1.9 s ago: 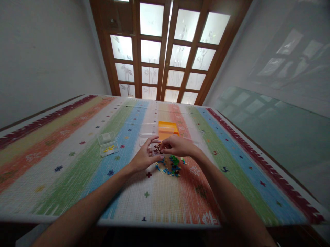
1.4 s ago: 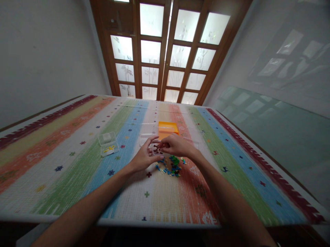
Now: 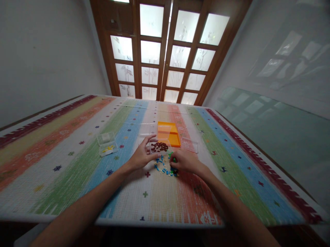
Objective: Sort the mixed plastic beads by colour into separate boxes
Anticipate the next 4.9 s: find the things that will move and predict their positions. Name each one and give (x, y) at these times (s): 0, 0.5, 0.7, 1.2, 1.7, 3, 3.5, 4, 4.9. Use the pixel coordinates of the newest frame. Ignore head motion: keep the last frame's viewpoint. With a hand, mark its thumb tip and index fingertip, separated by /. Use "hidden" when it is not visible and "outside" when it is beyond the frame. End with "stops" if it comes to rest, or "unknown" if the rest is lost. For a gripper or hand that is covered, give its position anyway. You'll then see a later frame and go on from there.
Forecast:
right hand: (173, 163)/(172, 166) (172, 163)/(171, 165) (170, 159)/(169, 161) (161, 149)/(160, 152) (160, 148)/(159, 149) (182, 175)/(179, 177) (184, 174)/(179, 176) (180, 172)/(177, 174) (161, 151)/(158, 153)

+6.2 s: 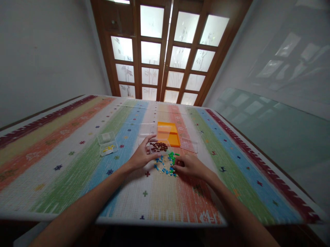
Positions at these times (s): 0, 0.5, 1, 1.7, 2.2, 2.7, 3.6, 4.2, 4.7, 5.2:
right hand: (174, 167)/(176, 169) (175, 168)/(174, 168) (176, 170)/(174, 170) (177, 170)/(174, 171) (167, 152)/(166, 154) (162, 150)/(162, 153) (176, 165)/(172, 167) (174, 168)/(171, 170) (174, 169)/(172, 170) (167, 153)/(164, 154)

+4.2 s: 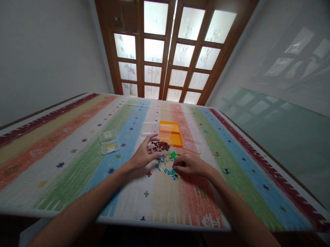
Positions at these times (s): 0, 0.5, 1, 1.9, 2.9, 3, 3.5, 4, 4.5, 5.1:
left hand: (163, 155)/(159, 136) (163, 155)/(159, 136) (165, 159)/(162, 137) (166, 161)/(163, 140) (165, 158)/(162, 139) (165, 158)/(162, 139) (163, 154)/(160, 136) (164, 155)/(160, 137) (164, 155)/(160, 137) (165, 159)/(162, 135)
right hand: (176, 168)/(173, 171) (176, 169)/(174, 170) (169, 153)/(167, 154) (167, 155)/(164, 157) (181, 164)/(178, 166) (181, 173)/(178, 174) (180, 178)/(176, 178) (183, 179)/(176, 179) (181, 174)/(176, 175) (160, 149)/(156, 151)

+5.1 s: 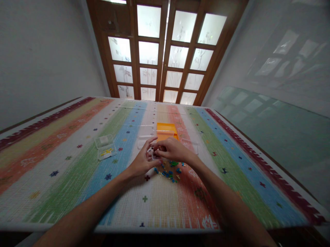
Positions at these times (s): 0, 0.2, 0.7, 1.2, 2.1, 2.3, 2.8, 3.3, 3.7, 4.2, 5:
clear plastic box with brown beads: (155, 151) (154, 152) (161, 149) (166, 152) (168, 153) (167, 153) (130, 143) (127, 142) stops
left hand: (163, 162)/(159, 138) (164, 163)/(159, 138) (162, 160)/(157, 139) (164, 165)/(159, 141) (164, 166)/(172, 164) (163, 164)/(169, 164) (131, 151)/(133, 153) (129, 149)/(129, 151) (129, 149)/(130, 151) (133, 150)/(134, 146) (152, 148)/(153, 145)
right hand: (157, 152)/(154, 154) (156, 152)/(153, 156) (176, 141)/(173, 140) (174, 167)/(178, 136) (173, 166)/(179, 141) (172, 168)/(178, 140) (175, 165)/(178, 142) (178, 162)/(177, 145) (185, 155)/(183, 141) (195, 151)/(189, 146) (191, 154)/(185, 155)

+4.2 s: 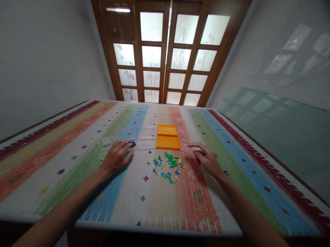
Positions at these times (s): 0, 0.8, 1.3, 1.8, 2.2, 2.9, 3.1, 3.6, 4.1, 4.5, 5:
empty clear hinged plastic box: (147, 139) (147, 138) (148, 140) (164, 144) (170, 151) (164, 147) (163, 144) (167, 148) (163, 144) stops
left hand: (133, 151)/(134, 147) (151, 149)/(152, 146) (148, 147)/(151, 147) (157, 154)/(166, 152) (167, 162)/(174, 157) (163, 160)/(153, 133) (162, 159)/(151, 131) (163, 161)/(156, 133) (160, 156)/(152, 133) stops
right hand: (194, 152)/(188, 148) (190, 156)/(184, 157) (188, 157)/(182, 159) unknown

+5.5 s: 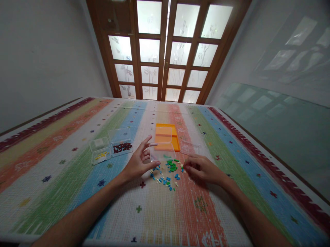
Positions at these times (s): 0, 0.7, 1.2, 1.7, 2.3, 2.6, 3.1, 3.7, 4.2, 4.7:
right hand: (187, 169)/(184, 171) (186, 165)/(185, 168) (183, 162)/(180, 164) (181, 164)/(177, 165) (184, 163)/(180, 165) (183, 164)/(180, 165) (180, 165)/(177, 166) (180, 164)/(178, 165) (178, 165)/(177, 166) (179, 165)/(180, 167)

